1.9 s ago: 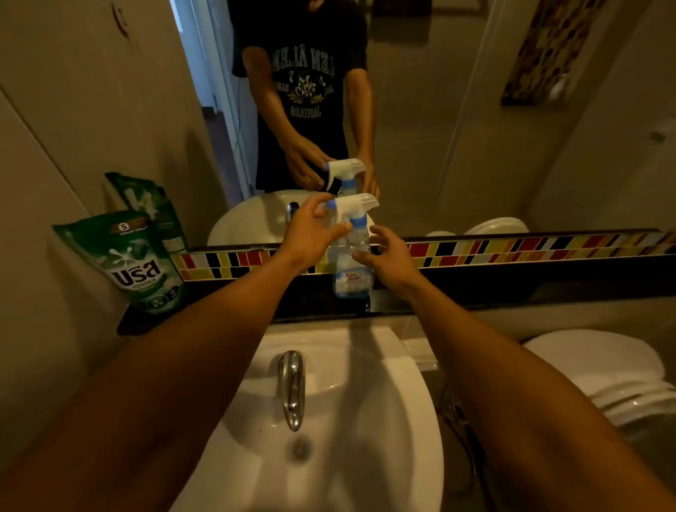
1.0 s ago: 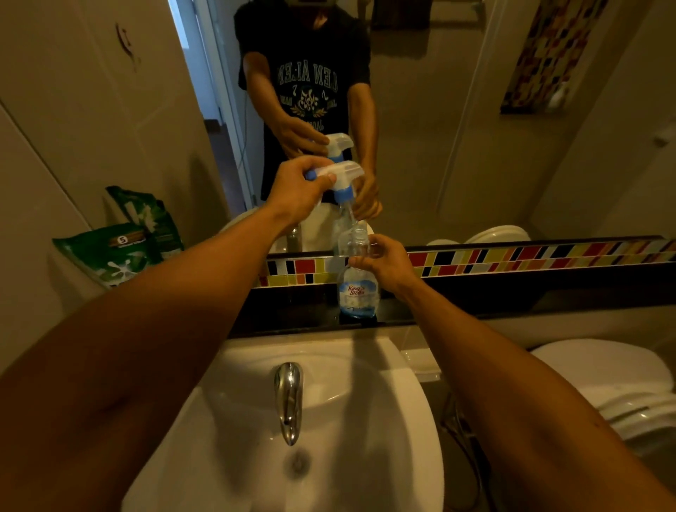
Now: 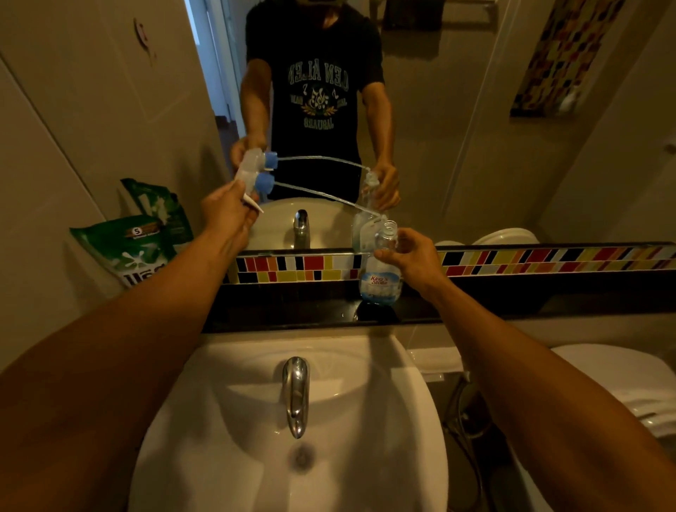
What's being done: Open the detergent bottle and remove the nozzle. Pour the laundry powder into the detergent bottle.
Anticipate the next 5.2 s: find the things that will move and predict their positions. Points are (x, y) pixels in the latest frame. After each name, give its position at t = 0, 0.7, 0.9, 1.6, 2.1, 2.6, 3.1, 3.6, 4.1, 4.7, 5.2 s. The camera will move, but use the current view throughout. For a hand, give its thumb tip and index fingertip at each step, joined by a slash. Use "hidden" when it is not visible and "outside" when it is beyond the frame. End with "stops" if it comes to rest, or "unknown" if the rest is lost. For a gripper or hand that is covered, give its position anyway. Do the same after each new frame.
clear spray bottle with blue label: (381, 270) (332, 275) stops
white and blue spray nozzle: (251, 179) (265, 279) (268, 289) (273, 295) (273, 295) (273, 295) (273, 295) (273, 295) hidden hidden hidden
green detergent refill pouch: (129, 251) (129, 251) (129, 251) (129, 251) (129, 251) (129, 251) outside (8, 254) (127, 254) (222, 287) (258, 302)
left hand: (244, 183)/(250, 182) (263, 288)/(261, 285) (262, 295)/(261, 294) (246, 294)/(245, 295) (177, 314)/(165, 300) (115, 291)/(97, 276) (111, 274)/(118, 281) (127, 252)/(139, 251) (196, 218)/(208, 220) (240, 236)/(248, 235) (244, 241)/(254, 217)
right hand: (378, 254)/(382, 238) (329, 260)/(331, 244) (323, 260)/(326, 240) (332, 295)/(340, 282) (251, 302)/(252, 284) (190, 273)/(192, 255) (176, 259)/(170, 263) (204, 256)/(199, 260) (244, 258)/(263, 241) (265, 281)/(301, 245) (261, 281)/(318, 244)

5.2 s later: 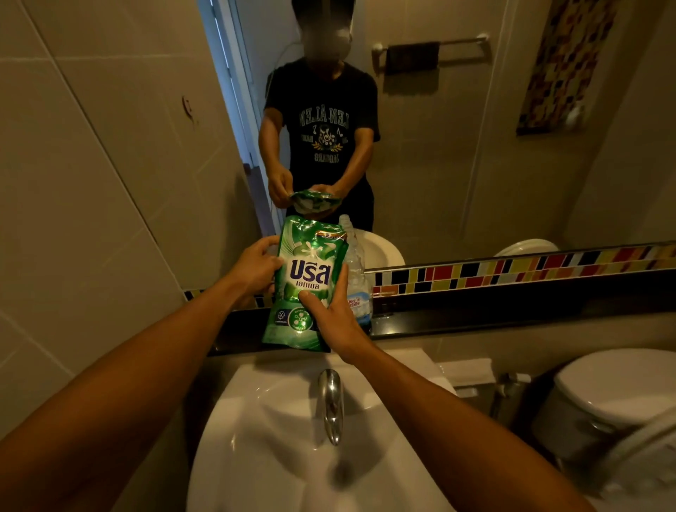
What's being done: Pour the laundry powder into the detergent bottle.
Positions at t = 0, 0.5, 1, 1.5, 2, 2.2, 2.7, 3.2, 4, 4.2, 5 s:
green detergent refill pouch: (307, 280) (307, 278) (307, 276) (305, 275) (303, 273) (301, 272) (300, 270) (297, 269) (296, 267) stops
left hand: (280, 262)/(287, 242) (280, 253)/(290, 233) (279, 252)/(290, 232) (282, 248)/(292, 228) (280, 245)/(290, 224) (280, 243)/(290, 222) (279, 239)/(290, 219) (276, 238)/(288, 217) (276, 235)/(290, 215) stops
right hand: (297, 293)/(342, 261) (298, 286)/(345, 261) (296, 279)/(341, 261) (297, 278)/(338, 261) (297, 277)/(335, 261) (297, 277)/(333, 261) (295, 274)/(333, 258) (294, 272)/(332, 256) stops

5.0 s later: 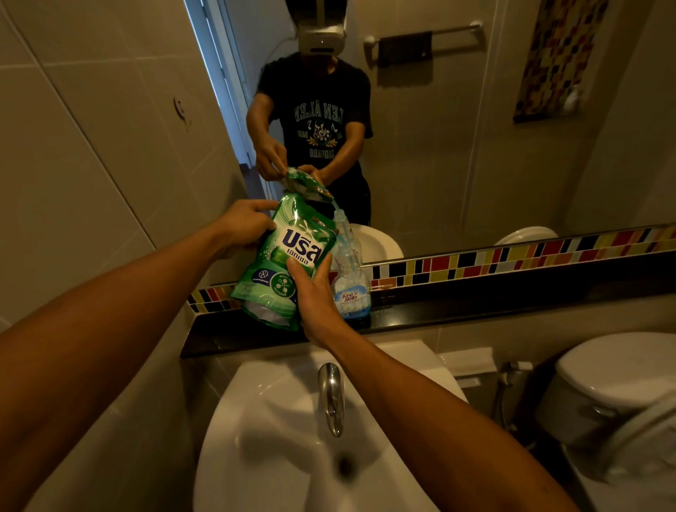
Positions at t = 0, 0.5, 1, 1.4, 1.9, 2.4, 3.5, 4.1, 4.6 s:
green detergent refill pouch: (288, 260) (288, 259) (288, 258) (289, 257) (290, 258) (303, 269) (254, 283) (188, 288) (184, 291)
left hand: (271, 227)/(285, 207) (271, 225)/(284, 205) (272, 223)/(285, 204) (273, 223)/(286, 203) (273, 224)/(287, 205) (277, 250)/(283, 230) (232, 282)/(234, 280) (171, 302)/(171, 297) (166, 313)/(162, 310)
right hand: (285, 263)/(325, 249) (285, 261)/(325, 249) (286, 260)/(326, 247) (287, 258)/(326, 246) (287, 261)/(324, 246) (298, 281)/(338, 255) (294, 285)/(283, 286) (233, 281)/(226, 278) (225, 288)/(221, 284)

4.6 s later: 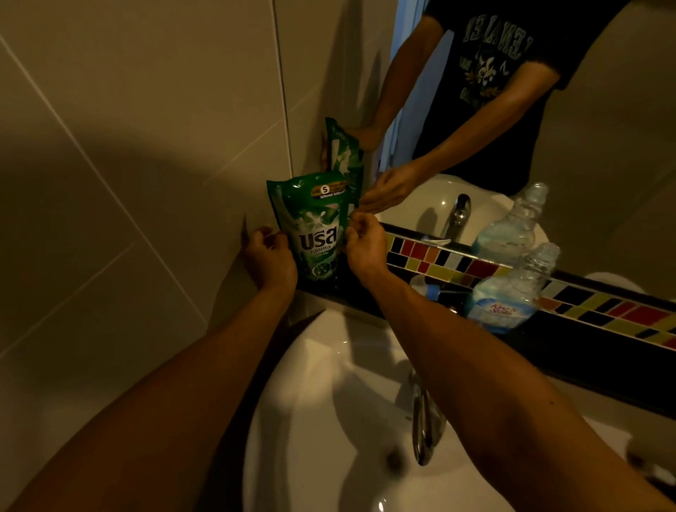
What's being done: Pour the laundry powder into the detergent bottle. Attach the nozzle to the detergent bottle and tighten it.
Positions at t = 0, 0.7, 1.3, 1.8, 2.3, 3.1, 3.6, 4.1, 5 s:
clear spray bottle with blue label: (510, 293) (510, 293) (510, 293) (505, 297) (508, 301) (574, 376) (580, 398) (550, 379) (534, 376)
white and blue spray nozzle: (426, 289) (426, 289) (426, 293) (422, 291) (405, 261) (433, 129) (477, 132) (571, 209) (580, 239)
left hand: (281, 236)/(276, 229) (418, 294)/(412, 269) (435, 296)/(421, 281) (427, 293)/(417, 288) (416, 268)/(398, 252) (448, 141)/(425, 107) (489, 148)/(476, 102) (567, 238)/(577, 178) (597, 276)/(596, 211)
right hand: (350, 231)/(347, 223) (477, 307)/(479, 295) (521, 290)/(556, 268) (515, 286)/(524, 261) (516, 289)/(523, 263) (579, 332)/(582, 314) (577, 351)/(580, 332) (549, 327)/(549, 314) (535, 318)/(534, 297)

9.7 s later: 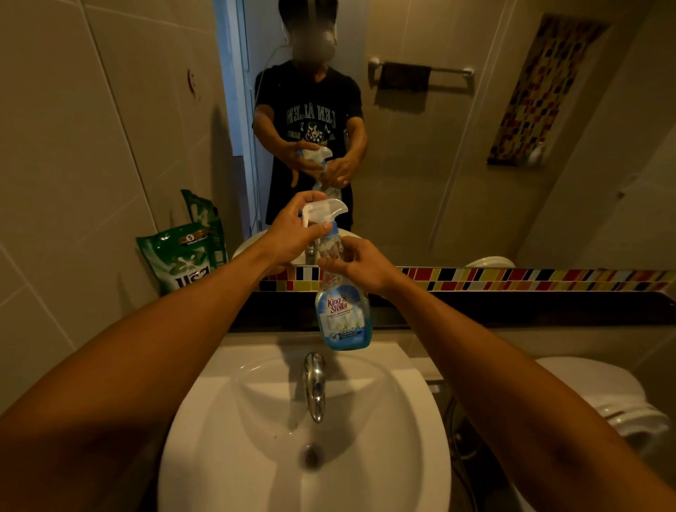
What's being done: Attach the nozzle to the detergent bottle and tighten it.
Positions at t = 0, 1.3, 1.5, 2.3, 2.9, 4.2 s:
clear spray bottle with blue label: (341, 303) (338, 301) (339, 301) (336, 303) (340, 311) (371, 289)
white and blue spray nozzle: (324, 213) (324, 211) (324, 210) (322, 213) (329, 217) (375, 236)
left hand: (330, 225)/(326, 199) (330, 226)/(326, 195) (338, 223)/(326, 195) (332, 231)/(324, 201) (338, 236)/(333, 205) (358, 287)/(358, 281)
right hand: (322, 260)/(324, 255) (320, 257)/(323, 251) (319, 258)/(321, 250) (317, 260)/(319, 252) (327, 266)/(324, 261) (369, 269)/(370, 251)

